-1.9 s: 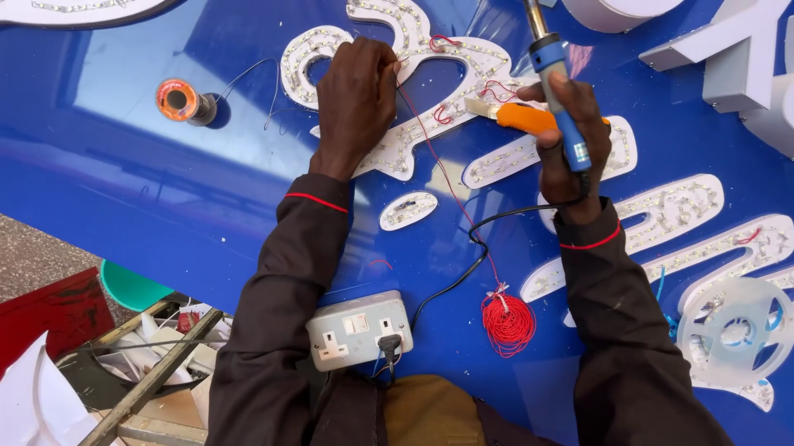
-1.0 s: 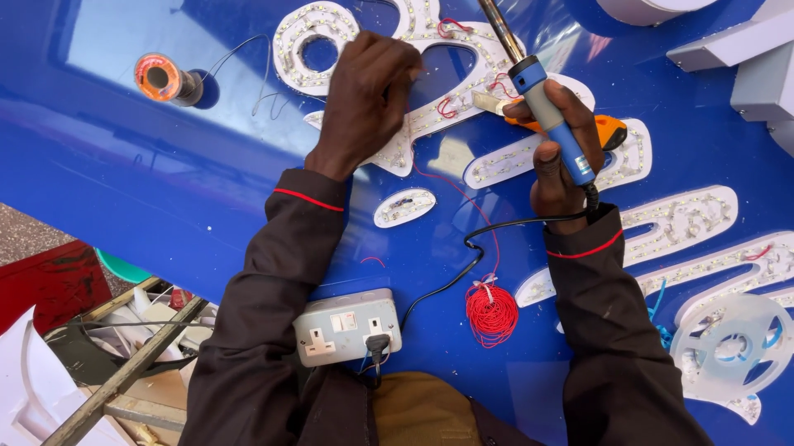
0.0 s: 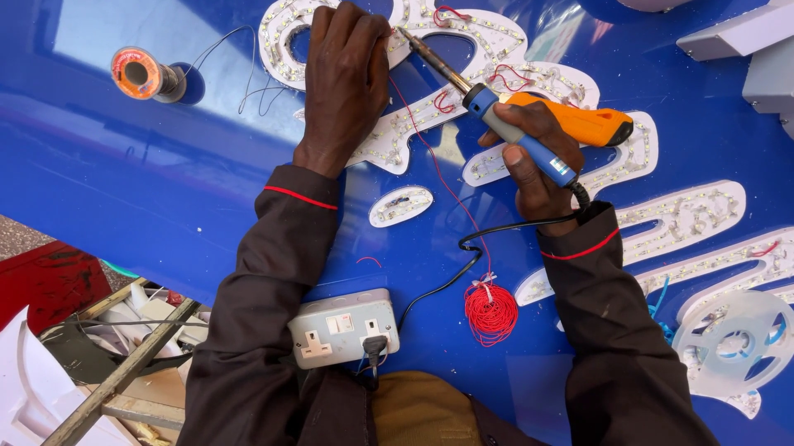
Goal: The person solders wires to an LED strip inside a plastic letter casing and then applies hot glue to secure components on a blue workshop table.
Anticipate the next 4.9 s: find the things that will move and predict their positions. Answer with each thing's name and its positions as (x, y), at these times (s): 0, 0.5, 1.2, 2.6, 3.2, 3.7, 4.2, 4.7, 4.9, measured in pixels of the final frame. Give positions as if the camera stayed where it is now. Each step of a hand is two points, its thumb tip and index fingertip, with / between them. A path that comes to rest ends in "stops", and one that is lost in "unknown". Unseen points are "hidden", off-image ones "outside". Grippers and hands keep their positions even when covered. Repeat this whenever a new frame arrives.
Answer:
blue and grey soldering iron: (490, 109) (491, 108) (493, 106) (502, 101) (501, 100) (500, 102) (500, 101) (509, 95) (514, 93)
left hand: (380, 34)/(386, 36) (376, 34)/(385, 35) (381, 33)/(384, 36) (387, 36)/(387, 31) (385, 36)/(387, 33) (383, 34)/(387, 35) (384, 37)/(386, 36) (374, 79)/(381, 36) (369, 98)/(374, 84)
right hand: (509, 151)/(498, 110) (513, 147)/(501, 108) (517, 146)/(503, 106) (527, 142)/(515, 100) (525, 144)/(514, 101) (525, 145)/(513, 102) (524, 145)/(512, 102) (522, 148)/(515, 107) (522, 150)/(519, 108)

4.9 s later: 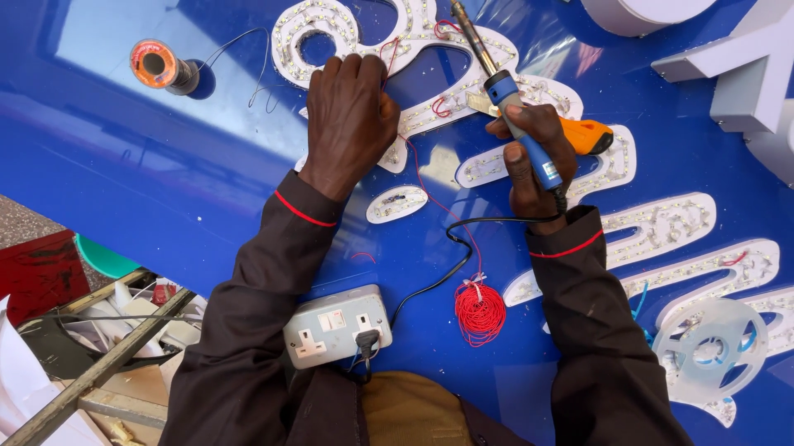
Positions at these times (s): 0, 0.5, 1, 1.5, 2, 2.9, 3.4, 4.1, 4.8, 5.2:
blue and grey soldering iron: (506, 97) (529, 90) (403, 6) outside outside (382, 3) (393, 11) (457, 128) (431, 148) (432, 147)
left hand: (372, 100)/(377, 87) (360, 63)/(364, 65) (364, 59)/(360, 66) (360, 59)/(361, 64) (358, 64)/(360, 71) (359, 61)/(363, 66) (364, 57)/(363, 66) (363, 57)/(363, 66) (366, 58)/(367, 65) (369, 58)/(368, 62)
right hand: (512, 149)/(510, 111) (500, 134)/(487, 131) (393, 64)/(384, 65) (378, 57)/(371, 53) (373, 61)/(367, 60) (380, 64)/(370, 59) (382, 64)/(373, 60) (457, 171)/(463, 141) (441, 182)/(442, 158) (440, 180)/(442, 157)

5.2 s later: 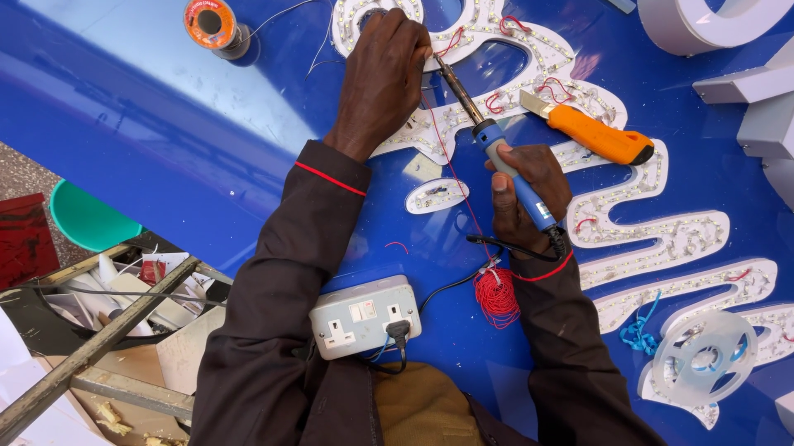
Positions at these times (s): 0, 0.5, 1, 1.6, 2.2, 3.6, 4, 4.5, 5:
blue and grey soldering iron: (494, 142) (493, 143) (508, 141) (527, 122) (565, 165) (426, 7) outside (444, 3) outside
orange utility knife: (591, 131) (591, 131) (591, 131) (591, 131) (591, 131) (582, 136) (521, 107) (505, 79) (501, 65)
left hand: (429, 45)/(427, 50) (429, 45)/(426, 51) (425, 46)/(426, 50) (427, 44)/(426, 52) (424, 46)/(423, 52) (444, 80)/(413, 65) (418, 51)/(408, 46) (421, 49)/(417, 53) (429, 48)/(420, 55)
right hand: (500, 177)/(501, 154) (500, 177)/(500, 154) (511, 180)/(516, 154) (512, 175)/(525, 146) (544, 207)/(549, 190) (589, 161)/(609, 135) (544, 128)/(550, 95) (540, 98)/(533, 60) (533, 86)/(526, 48)

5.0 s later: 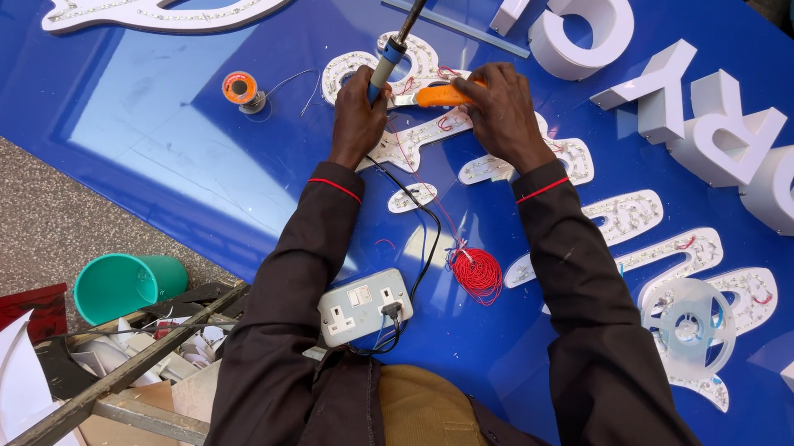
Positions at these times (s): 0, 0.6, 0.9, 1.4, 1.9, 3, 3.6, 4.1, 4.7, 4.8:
blue and grey soldering iron: (391, 56) (391, 56) (379, 52) (375, 46) (390, 51) (455, 131) (483, 201) (504, 303) (405, 399) (394, 404)
orange utility knife: (440, 95) (440, 89) (498, 47) (499, 162) (499, 164) (563, 246) (563, 237) (566, 255) stops
coil of red wire: (476, 273) (476, 273) (476, 273) (476, 273) (476, 273) (476, 273) (476, 273) (476, 273) (492, 266) (541, 277)
left hand: (386, 89)/(380, 93) (384, 94)/(379, 92) (379, 91)/(373, 92) (383, 86)/(376, 88) (387, 90)/(378, 87) (440, 162)/(432, 163) (485, 227)/(474, 220) (515, 317)/(504, 319) (431, 378)/(427, 388) (418, 380)/(417, 391)
right hand: (467, 108)/(454, 81) (464, 96)/(454, 75) (512, 63)/(514, 36) (508, 176)/(511, 153) (507, 178)/(512, 154) (562, 259)/(574, 239) (561, 247)/(574, 230) (501, 276)/(525, 244) (496, 271)/(495, 260) (559, 274)/(574, 244)

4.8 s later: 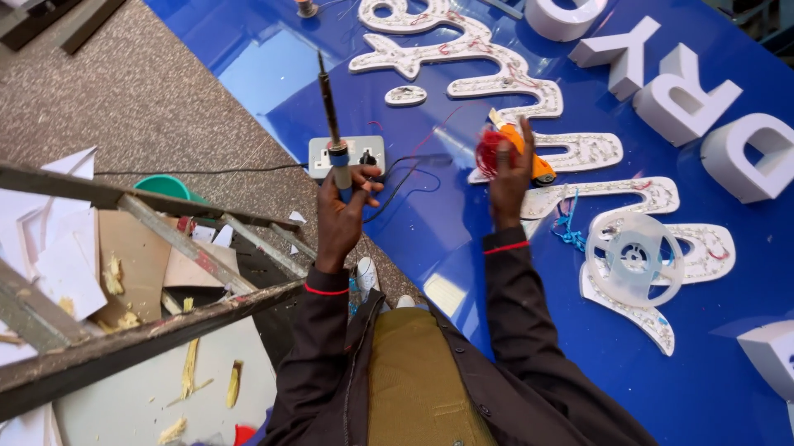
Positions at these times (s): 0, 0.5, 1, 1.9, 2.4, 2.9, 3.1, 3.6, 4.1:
blue and grey soldering iron: (339, 157) (362, 138) (390, 178) outside outside stops
coil of red wire: (493, 152) (530, 242) (518, 243) stops
blue hot glue gun: (248, 437) (248, 437) (248, 437) (248, 437) (248, 437) outside outside (190, 398) (255, 371)
left hand: (367, 182)/(363, 184) (394, 164)/(392, 160) (405, 201)/(428, 202) (242, 332)/(238, 319) (230, 407)/(238, 400) outside outside outside (266, 417)/(277, 406)
right hand: (505, 143)/(521, 120) (544, 236)/(549, 222) (413, 241)/(408, 214) (24, 339)/(25, 335) (76, 325)/(46, 319) (275, 428)/(228, 426) (274, 421)/(232, 426) (223, 427)/(202, 410) (261, 417)/(261, 406)

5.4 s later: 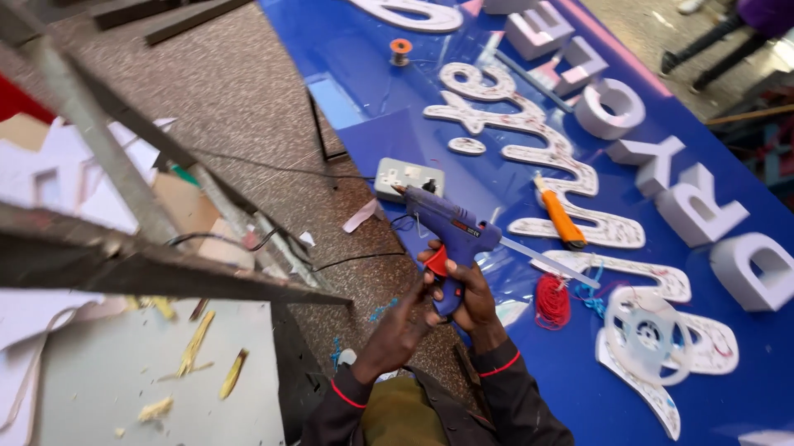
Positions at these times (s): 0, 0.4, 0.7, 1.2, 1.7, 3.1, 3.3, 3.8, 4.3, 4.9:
blue hot glue gun: (455, 230) (585, 196) (609, 212) (599, 186) (533, 147) (520, 146) (521, 148) (519, 148) (520, 151) (503, 146)
left hand: (437, 314)/(432, 269) (485, 303)/(489, 281) outside (576, 240)/(567, 239) (455, 150)/(456, 142) (456, 145)/(454, 145) (455, 143)/(452, 145) stops
right hand: (448, 263)/(432, 246) (575, 221)/(545, 207) (586, 229)/(571, 220) (578, 206)/(580, 210) (529, 160)/(517, 168) (511, 162)/(505, 175) (511, 165)/(504, 178) (510, 165)/(503, 179) (509, 167)/(503, 180) (495, 165)/(492, 174)

